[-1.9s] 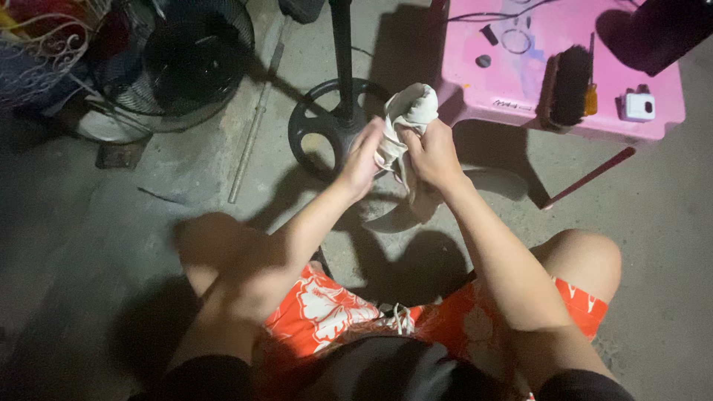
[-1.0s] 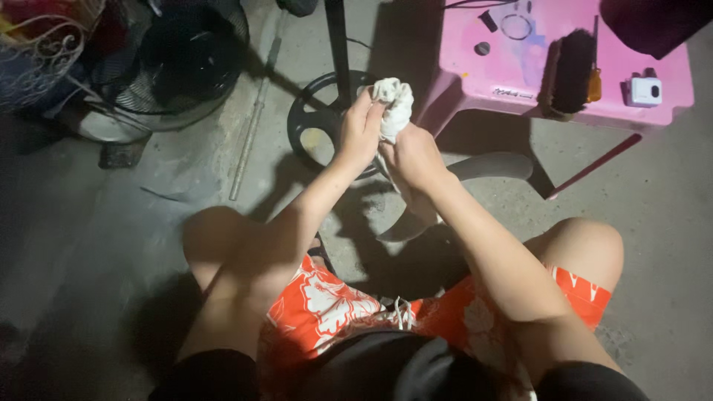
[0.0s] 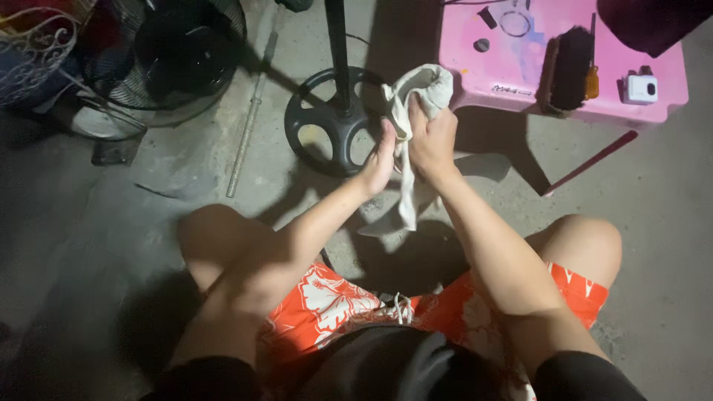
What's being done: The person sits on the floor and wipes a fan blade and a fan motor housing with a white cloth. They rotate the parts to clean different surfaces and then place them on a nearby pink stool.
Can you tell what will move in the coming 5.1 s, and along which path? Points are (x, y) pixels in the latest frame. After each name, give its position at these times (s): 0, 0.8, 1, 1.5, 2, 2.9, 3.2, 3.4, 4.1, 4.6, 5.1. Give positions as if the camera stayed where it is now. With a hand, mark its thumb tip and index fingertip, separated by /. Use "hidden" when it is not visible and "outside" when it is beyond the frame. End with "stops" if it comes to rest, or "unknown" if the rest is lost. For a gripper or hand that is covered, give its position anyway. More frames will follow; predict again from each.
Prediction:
white cloth: (419, 102) (418, 116) (454, 110) (475, 141) (405, 125) (458, 119) (450, 102) (432, 104) (424, 108) (406, 121) (453, 104)
gray three-wing fan blade: (421, 187) (379, 144) (364, 117) (349, 92) (376, 108) (359, 66) (377, 87) (381, 94) (386, 80) (377, 94) (394, 82)
left hand: (385, 124)/(409, 117) (337, 73)/(330, 96) (277, 51)/(279, 79) (223, 35)/(240, 60) (263, 57)/(278, 71) (219, 47)/(244, 68) (252, 59)/(275, 75) (269, 60)/(286, 83) (269, 69)/(289, 87) (267, 62)/(285, 85) (277, 64)/(291, 89)
right hand: (412, 99)/(408, 100) (478, 72)/(451, 66) (539, 72)/(495, 56) (503, 92)/(472, 95) (383, 137)/(385, 132) (494, 99)/(464, 88) (417, 126)/(421, 120) (400, 127)/(418, 117) (401, 137)/(404, 118) (385, 164)/(382, 140) (429, 126)/(427, 108)

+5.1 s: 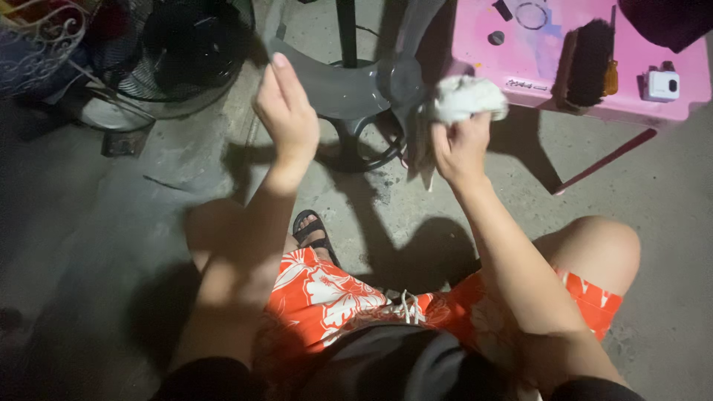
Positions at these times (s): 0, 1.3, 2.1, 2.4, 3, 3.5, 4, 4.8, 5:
white cloth: (462, 102) (472, 98) (446, 133) (456, 137) (467, 126) (434, 153) (408, 186) (429, 139) (412, 144)
gray three-wing fan blade: (401, 80) (418, 89) (424, 91) (438, 84) (400, 98) (372, 81) (352, 73) (397, 110) (403, 122)
left hand: (281, 61)/(295, 87) (322, 105)/(322, 97) (380, 188)/(370, 186) (396, 227)/(386, 165) (411, 151)/(380, 112) (359, 123)/(334, 75) (346, 112)/(312, 79) (361, 142)/(365, 98) (362, 136)/(373, 103)
right hand: (436, 125)/(435, 106) (453, 121)/(447, 100) (496, 102)/(456, 87) (490, 93)/(467, 85) (486, 95)/(471, 104) (530, 120)/(445, 106) (461, 145)/(410, 145) (394, 167)/(406, 161) (392, 172)/(401, 164)

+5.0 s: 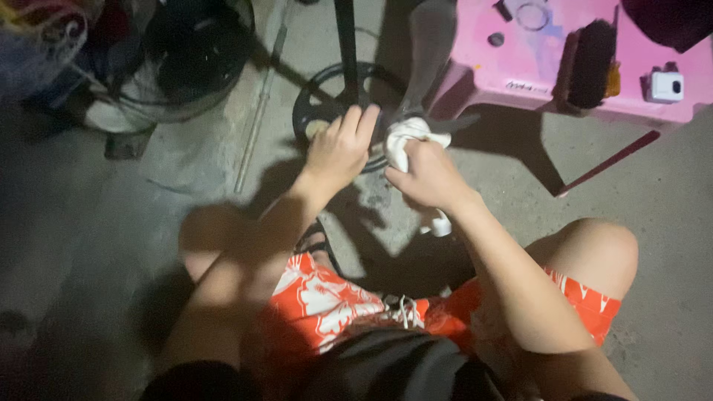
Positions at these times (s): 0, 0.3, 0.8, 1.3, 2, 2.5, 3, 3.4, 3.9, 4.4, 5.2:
white cloth: (412, 143) (399, 168) (424, 150) (387, 174) (401, 143) (395, 166) (436, 140) (429, 127) (397, 177) (443, 114) (445, 118)
gray three-wing fan blade: (403, 120) (390, 108) (393, 108) (389, 102) (389, 108) (396, 107) (379, 92) (392, 114) (398, 103) (401, 110) (396, 131)
left hand: (362, 135)/(372, 102) (368, 137)/(354, 95) (352, 135)/(359, 102) (346, 127)/(357, 95) (355, 128)/(361, 105) (357, 141)/(369, 108) (372, 134)/(364, 96) (373, 148)/(370, 103) (368, 145)/(370, 101) (363, 141)/(377, 104) (371, 158)/(372, 117)
right hand: (393, 171)/(401, 162) (407, 153)/(394, 134) (375, 182)/(398, 174) (387, 163)/(372, 157) (375, 175)/(385, 174) (395, 145)/(384, 134) (451, 123)/(427, 102) (387, 153)/(413, 152) (441, 123)/(413, 114) (401, 154)/(400, 139) (443, 125)/(440, 120)

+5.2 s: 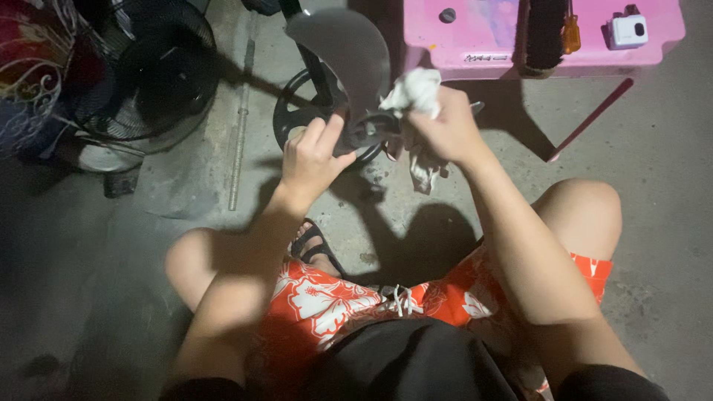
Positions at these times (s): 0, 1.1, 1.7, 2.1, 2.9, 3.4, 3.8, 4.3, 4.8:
white cloth: (416, 106) (402, 108) (387, 129) (396, 116) (392, 117) (395, 117) (391, 119) (398, 150) (481, 74)
gray three-wing fan blade: (370, 127) (346, 111) (339, 98) (342, 96) (346, 92) stops
left hand: (352, 157)/(343, 118) (352, 149)/(329, 105) (357, 137)/(324, 102) (359, 133)/(323, 98) (366, 129)/(327, 96) (365, 131)/(325, 98) (365, 130)/(324, 94) (363, 127)/(337, 97) (365, 134)/(349, 110)
right hand: (415, 112)/(411, 108) (379, 134)/(376, 127) (379, 134)/(377, 116) (388, 132)/(387, 122) (387, 125)/(386, 108) (387, 126)/(385, 109) (383, 130)/(381, 112) (435, 105)/(402, 90) (624, 35)/outside

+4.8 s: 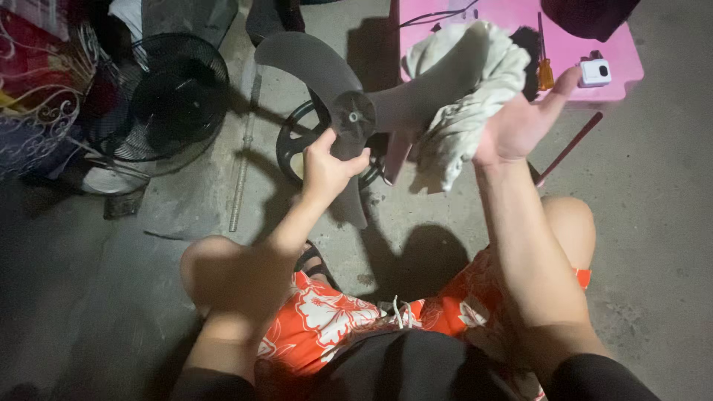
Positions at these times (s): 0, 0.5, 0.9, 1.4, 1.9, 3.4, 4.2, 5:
white cloth: (470, 100) (508, 90) (495, 97) (483, 107) (529, 101) (505, 92) (654, 87) (471, 169)
gray three-wing fan blade: (353, 116) (361, 140) (358, 131) (366, 118) (388, 124) (382, 86) outside outside
left hand: (367, 151)/(353, 130) (361, 179)/(364, 159) (335, 166)/(386, 166) (339, 151)/(381, 171) (343, 178)/(321, 186) (482, 122)/(487, 101) (393, 53)/(375, 25) (508, 8)/outside
right hand: (584, 72)/(479, 41) (599, 67)/(550, 29) (529, 101)/(501, 79) (462, 120)/(460, 108) (499, 101)/(505, 92) (472, 110)/(481, 107) (612, 79)/(615, 72) (453, 192)/(450, 188)

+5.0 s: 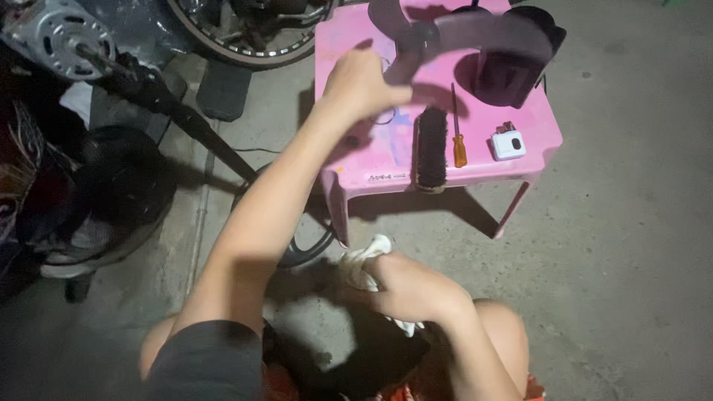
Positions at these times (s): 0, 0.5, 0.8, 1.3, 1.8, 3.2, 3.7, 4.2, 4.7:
white cloth: (368, 267) (359, 263) (368, 248) (377, 245) (373, 248) (342, 247) (324, 242) (316, 257) (318, 244)
gray three-wing fan blade: (418, 42) (565, 35) outside outside (536, 3) hidden hidden hidden hidden
left hand: (401, 93)/(370, 85) (486, 74)/(487, 47) (478, 26)/(480, 3) (469, 29)/(478, 4) (465, 32)/(476, 2) (240, 258)/(237, 239) (150, 208)/(150, 210) (157, 193)/(139, 189) (151, 206)/(138, 197)
right hand: (345, 298)/(349, 287) (348, 300)/(364, 291) (351, 301)/(365, 291) (350, 300)/(359, 291) (348, 298)/(355, 289) (339, 241)/(331, 222) (345, 206)/(322, 203) (326, 209)/(303, 210) (333, 206)/(306, 209)

